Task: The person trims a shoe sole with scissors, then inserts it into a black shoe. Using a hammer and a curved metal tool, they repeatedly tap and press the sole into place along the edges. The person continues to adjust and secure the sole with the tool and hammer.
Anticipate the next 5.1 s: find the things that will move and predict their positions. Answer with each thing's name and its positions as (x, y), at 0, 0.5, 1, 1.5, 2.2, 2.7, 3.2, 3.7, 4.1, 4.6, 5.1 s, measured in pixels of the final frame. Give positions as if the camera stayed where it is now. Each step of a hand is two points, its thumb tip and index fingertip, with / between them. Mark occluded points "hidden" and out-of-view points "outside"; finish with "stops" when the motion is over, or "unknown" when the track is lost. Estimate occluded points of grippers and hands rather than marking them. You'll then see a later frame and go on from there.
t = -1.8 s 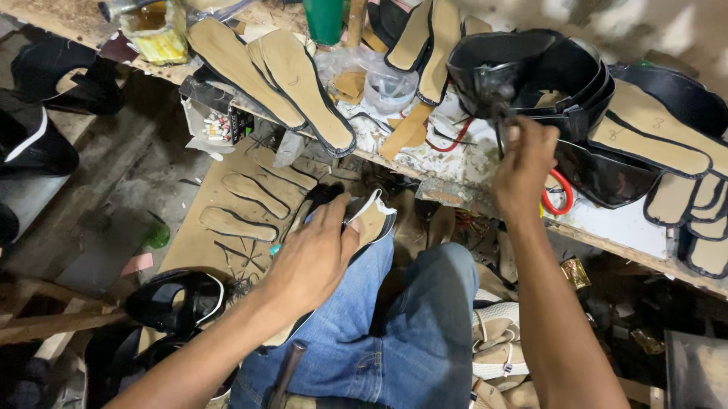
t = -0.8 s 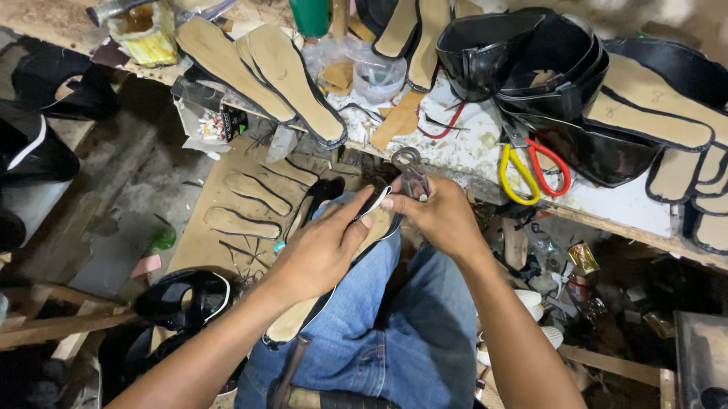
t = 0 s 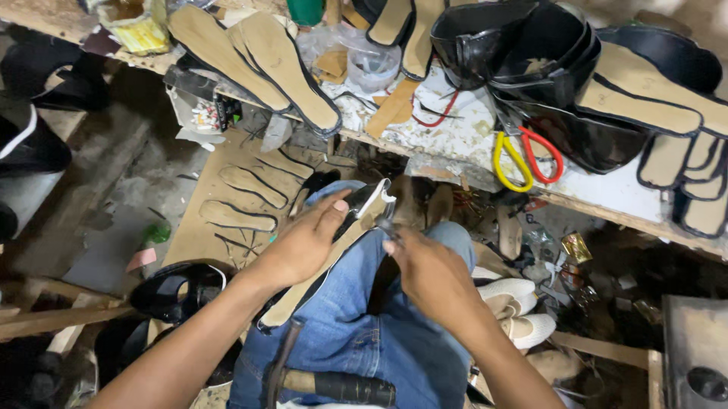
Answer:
black shoe with tan sole on a last: (330, 252) (331, 255) (337, 254) (323, 259) (330, 261) (322, 252) (324, 261) (374, 208) (401, 216) (380, 225) (395, 202)
metal pincers: (389, 229) (372, 224) (397, 217) (377, 223) (389, 223) (370, 229) (392, 222) (403, 180) (437, 191) (413, 203) (426, 216)
left hand: (340, 206)/(346, 193) (352, 206)/(359, 200) (359, 220)/(351, 202) (361, 206)/(370, 198) (362, 220)/(364, 192) (360, 205)/(368, 217) (361, 212)/(363, 200) (367, 158)/(382, 144) (401, 192)/(400, 151) (386, 180)/(407, 167) (399, 205)/(398, 167)
right hand: (391, 245)/(399, 233) (388, 244)/(388, 232) (419, 239)/(412, 216) (378, 240)/(385, 237) (384, 245)/(401, 250) (381, 253)/(382, 241) (384, 231)/(400, 247) (429, 191)/(426, 179) (461, 225)/(462, 213) (438, 225)/(436, 195) (453, 238)/(455, 219)

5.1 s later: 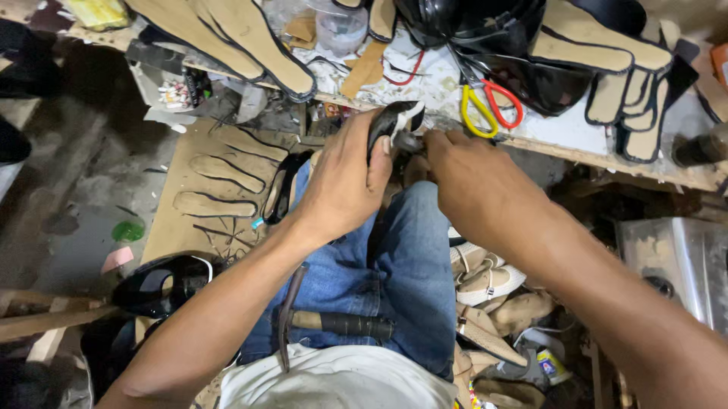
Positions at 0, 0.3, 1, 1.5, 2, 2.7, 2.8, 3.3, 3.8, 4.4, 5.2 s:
black shoe with tan sole on a last: (381, 142) (364, 179) (385, 141) (374, 175) (374, 187) (327, 167) (325, 165) (467, 213) (425, 209) (437, 220) (426, 216)
metal pincers: (412, 143) (400, 141) (416, 144) (410, 144) (411, 160) (412, 240) (428, 282) (449, 358) stops
hammer with black-wrapped handle: (321, 322) (321, 322) (321, 322) (321, 322) (321, 322) (321, 322) (321, 322) (327, 328) (352, 316) (542, 186) (485, 232)
left hand: (385, 144)/(381, 109) (376, 129)/(386, 103) (386, 149)/(385, 111) (380, 129)/(383, 103) (383, 139)/(394, 109) (311, 114)/(311, 92) (306, 119)/(307, 97) (482, 213)/(483, 181) (440, 164)/(446, 160) (446, 196)/(456, 177) (426, 144)/(465, 168)
right hand: (436, 167)/(436, 150) (426, 177)/(429, 146) (456, 178)/(452, 161) (440, 169)/(438, 147) (430, 189)/(435, 185) (413, 259)/(421, 239) (415, 301)/(429, 273) (362, 345)/(365, 315) (368, 333)/(362, 312) (534, 193)/(541, 158) (468, 234)/(485, 202)

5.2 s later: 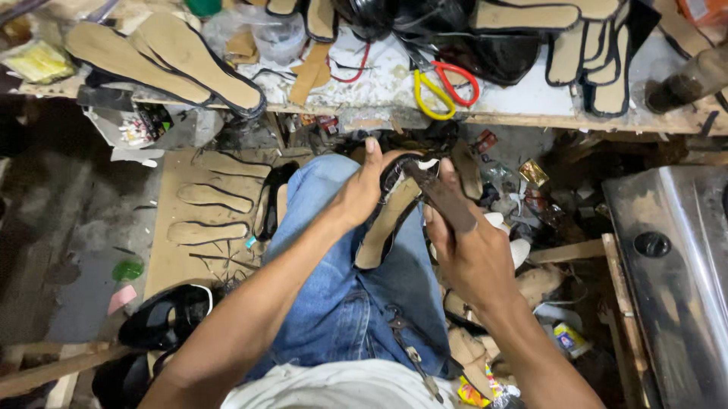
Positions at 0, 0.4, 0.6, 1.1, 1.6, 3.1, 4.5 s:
black shoe with tan sole on a last: (391, 209) (390, 215) (386, 215) (384, 209) (256, 175) (302, 187) (352, 247)
hammer with black-wrapped handle: (453, 216) (456, 246) (444, 225) (414, 251) (344, 216) (417, 282) (318, 350)
left hand: (374, 137)/(424, 154) (373, 144)/(419, 161) (369, 145)/(417, 159) (380, 161)/(384, 153) (180, 138)/(227, 117) (253, 186)/(271, 121) (387, 277)/(383, 231)
right hand: (433, 221)/(443, 185) (428, 235)/(433, 221) (426, 231)/(429, 224) (401, 250)/(409, 252) (343, 241)/(330, 247) (383, 285)/(367, 295) (398, 271)/(388, 271)

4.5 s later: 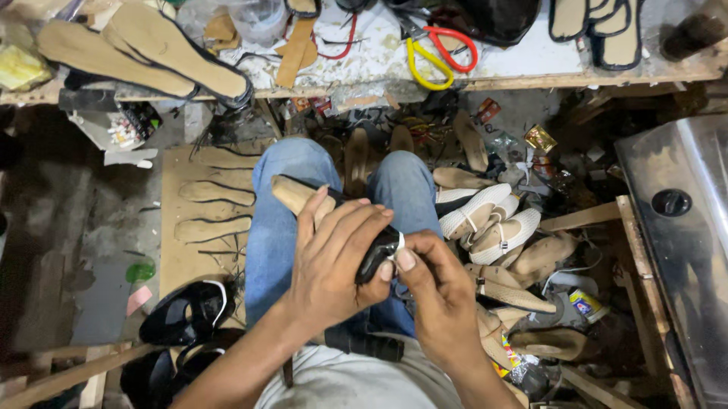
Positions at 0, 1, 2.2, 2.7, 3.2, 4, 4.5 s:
black shoe with tan sole on a last: (353, 233) (355, 204) outside (664, 185) (395, 166) (280, 179) (296, 225)
metal pincers: (423, 320) (423, 320) (423, 320) (423, 320) (423, 320) (435, 271) (362, 239)
left hand: (391, 261)/(383, 214) (293, 153)/(342, 151) (327, 166)/(345, 162) (326, 172)/(342, 166) (339, 120)/(365, 59) (250, 147)/(272, 123) (299, 237)/(302, 185)
right hand: (403, 254)/(393, 254) (385, 294)/(402, 250) outside unknown

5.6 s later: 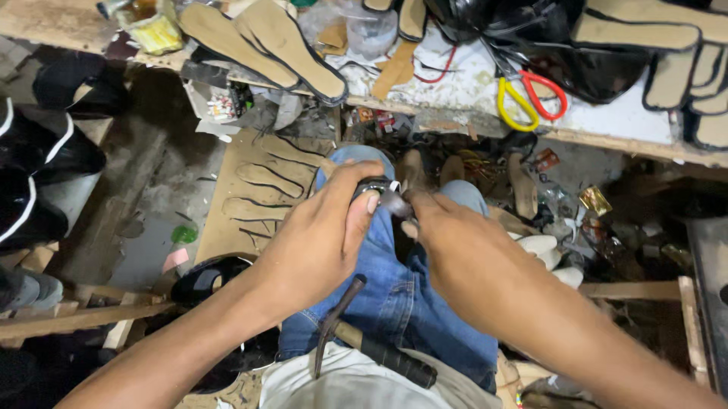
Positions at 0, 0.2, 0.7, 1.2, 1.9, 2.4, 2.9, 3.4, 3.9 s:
black shoe with tan sole on a last: (370, 191) (382, 186) (348, 200) (375, 187) (362, 196) (343, 196) (358, 194) (356, 195) (354, 199)
metal pincers: (398, 208) (400, 209) (373, 204) (394, 202) (384, 212) (397, 203) (407, 195) (418, 174) (389, 199)
left hand: (370, 201)/(372, 169) (379, 208)/(383, 156) (350, 182)/(375, 160) (370, 196)/(380, 141) (364, 195)/(372, 157) (336, 182)/(347, 150) (362, 201)/(367, 166) (363, 196)/(373, 164) (361, 196)/(367, 167)
right hand: (430, 240)/(424, 220) (439, 256)/(429, 223) (394, 211)/(398, 198) (422, 239)/(421, 220) (398, 248)/(404, 237) (379, 221)/(386, 209) (385, 194)/(395, 187) (378, 198)/(389, 182) (398, 192)/(404, 169)

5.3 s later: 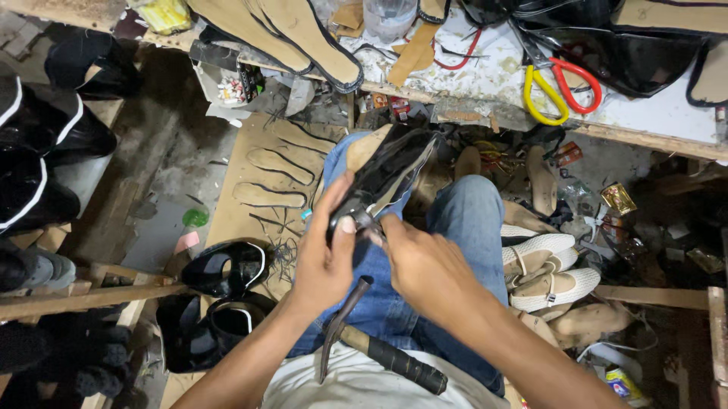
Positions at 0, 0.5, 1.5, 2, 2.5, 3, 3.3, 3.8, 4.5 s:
black shoe with tan sole on a last: (384, 176) (382, 176) (389, 176) (392, 175) (395, 173) (394, 173) (379, 175) (342, 177) (452, 191)
metal pincers: (371, 227) (373, 232) (373, 232) (370, 231) (386, 234) (370, 223) (500, 122) (483, 42) (507, 52)
left hand: (343, 220)/(340, 178) (352, 229)/(342, 190) (353, 223)/(351, 189) (349, 218)/(348, 186) (360, 225)/(359, 190) (350, 209)/(345, 181) (350, 203)/(330, 172) (346, 144)/(302, 90) (446, 111)/(470, 103)
right hand: (394, 246)/(394, 234) (395, 258)/(391, 241) (391, 249)/(385, 228) (386, 247)/(388, 240) (381, 251)/(390, 264) (389, 249)/(383, 237) (477, 151)/(494, 133) (471, 79)/(481, 44) (482, 166)/(470, 146)

